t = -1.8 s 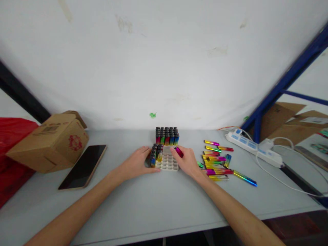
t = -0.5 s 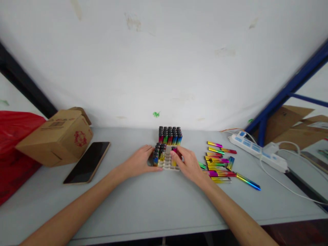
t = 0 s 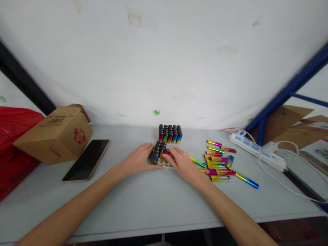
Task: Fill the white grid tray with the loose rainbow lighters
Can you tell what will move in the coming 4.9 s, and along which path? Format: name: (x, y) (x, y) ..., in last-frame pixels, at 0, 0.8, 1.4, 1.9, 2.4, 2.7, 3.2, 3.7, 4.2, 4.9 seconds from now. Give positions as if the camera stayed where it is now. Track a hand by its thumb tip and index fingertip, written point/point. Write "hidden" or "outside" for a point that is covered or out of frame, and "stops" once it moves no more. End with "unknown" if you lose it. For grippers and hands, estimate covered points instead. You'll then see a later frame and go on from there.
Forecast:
green and gold lighter: (197, 162) (197, 162) (195, 147) (185, 150) (184, 152) (184, 153) (188, 150) (187, 150) (184, 152) (174, 158)
right hand: (163, 156)/(166, 160) (162, 159)/(170, 159) (194, 152)/(195, 151) (183, 139)/(184, 150) (180, 143)/(178, 151) (178, 143)/(176, 151) (177, 145)/(187, 156) (177, 146)/(184, 155) (177, 151)/(179, 155) (168, 154)/(177, 163)

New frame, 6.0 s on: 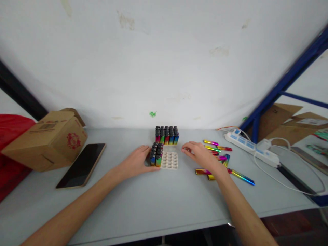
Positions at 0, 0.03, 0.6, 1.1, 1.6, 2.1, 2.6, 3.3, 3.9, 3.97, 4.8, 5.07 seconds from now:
magenta and gold lighter: (211, 142) (211, 142) (211, 142) (211, 142) (211, 141) (207, 133) (180, 141) (180, 149) (179, 150) (179, 150) (170, 153) (167, 151)
magenta and gold lighter: (204, 172) (204, 172) (204, 172) (188, 174) stops
red and gold lighter: (224, 148) (224, 148) (224, 148) (203, 143) stops
red and gold lighter: (223, 171) (223, 171) (223, 171) (202, 168) (202, 163) stops
silver and gold lighter: (212, 177) (212, 177) (212, 177) (205, 179) (206, 182) stops
right hand: (181, 149)/(181, 152) (185, 148)/(184, 149) (218, 160)/(217, 149) (199, 152)/(198, 145) (212, 143)/(208, 139) (204, 134)/(205, 130) (175, 135)/(177, 143) (173, 149)/(178, 155) (172, 149)/(179, 155) (172, 149)/(179, 155) (169, 146)/(175, 155) (166, 150)/(169, 154)

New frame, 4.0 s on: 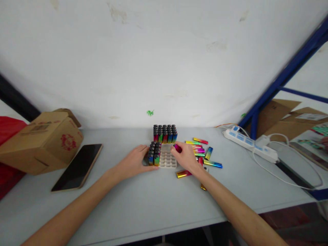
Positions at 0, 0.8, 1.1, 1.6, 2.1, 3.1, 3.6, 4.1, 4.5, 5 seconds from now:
magenta and gold lighter: (178, 148) (168, 152) (166, 150) (164, 147) stops
magenta and gold lighter: (184, 174) (184, 174) (184, 174) (184, 174) (187, 175) (174, 146) (177, 150) (177, 150) (177, 150) (169, 148)
right hand: (171, 148)/(177, 153) (168, 144)/(174, 153) (164, 148)/(168, 153) (163, 149)/(165, 149) (186, 177)/(185, 175) (170, 140)/(172, 147) (174, 142)/(176, 156) (173, 138)/(176, 157) (173, 138)/(174, 155) (166, 148)/(168, 151)

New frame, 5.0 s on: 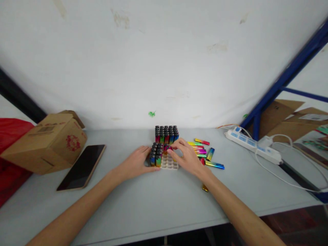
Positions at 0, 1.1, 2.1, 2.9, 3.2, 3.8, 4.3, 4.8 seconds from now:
magenta and gold lighter: (200, 151) (200, 151) (196, 150) (181, 144) (179, 149) (179, 151) (179, 152) (174, 149)
right hand: (168, 149)/(169, 152) (166, 152)/(168, 150) (195, 143)/(193, 144) (178, 140)/(176, 145) (170, 147)/(178, 155) (172, 151)/(178, 158) (170, 150)/(177, 158) (171, 149)/(171, 153)

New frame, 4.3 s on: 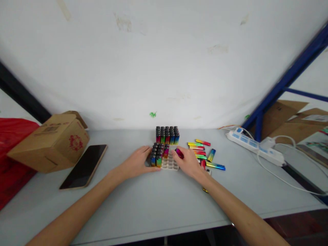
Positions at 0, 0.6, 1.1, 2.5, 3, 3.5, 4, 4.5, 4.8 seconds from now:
magenta and gold lighter: (179, 153) (175, 149) (169, 154) (166, 156) stops
red and gold lighter: (200, 153) (200, 153) (200, 153) (194, 144) (186, 149) (184, 150) (181, 152) stops
right hand: (171, 151)/(178, 158) (172, 149)/(171, 153) (168, 154)/(172, 159) (192, 142)/(189, 145) (182, 140)/(183, 151) (173, 146)/(186, 156) (173, 150)/(182, 158) stops

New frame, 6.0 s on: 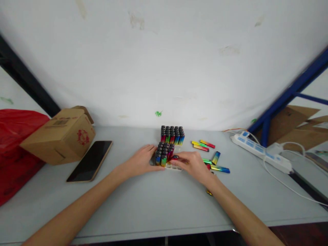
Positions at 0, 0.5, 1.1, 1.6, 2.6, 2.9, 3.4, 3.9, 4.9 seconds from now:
green and gold lighter: (207, 161) (207, 161) (199, 158) (193, 149) (186, 151) stops
right hand: (169, 159)/(174, 166) (188, 151)/(189, 155) (195, 158)/(195, 159) (184, 148)/(188, 149) (177, 151)/(180, 149) (178, 150)/(179, 148) (174, 150)/(185, 159) (179, 150)/(183, 156) (176, 151)/(182, 157)

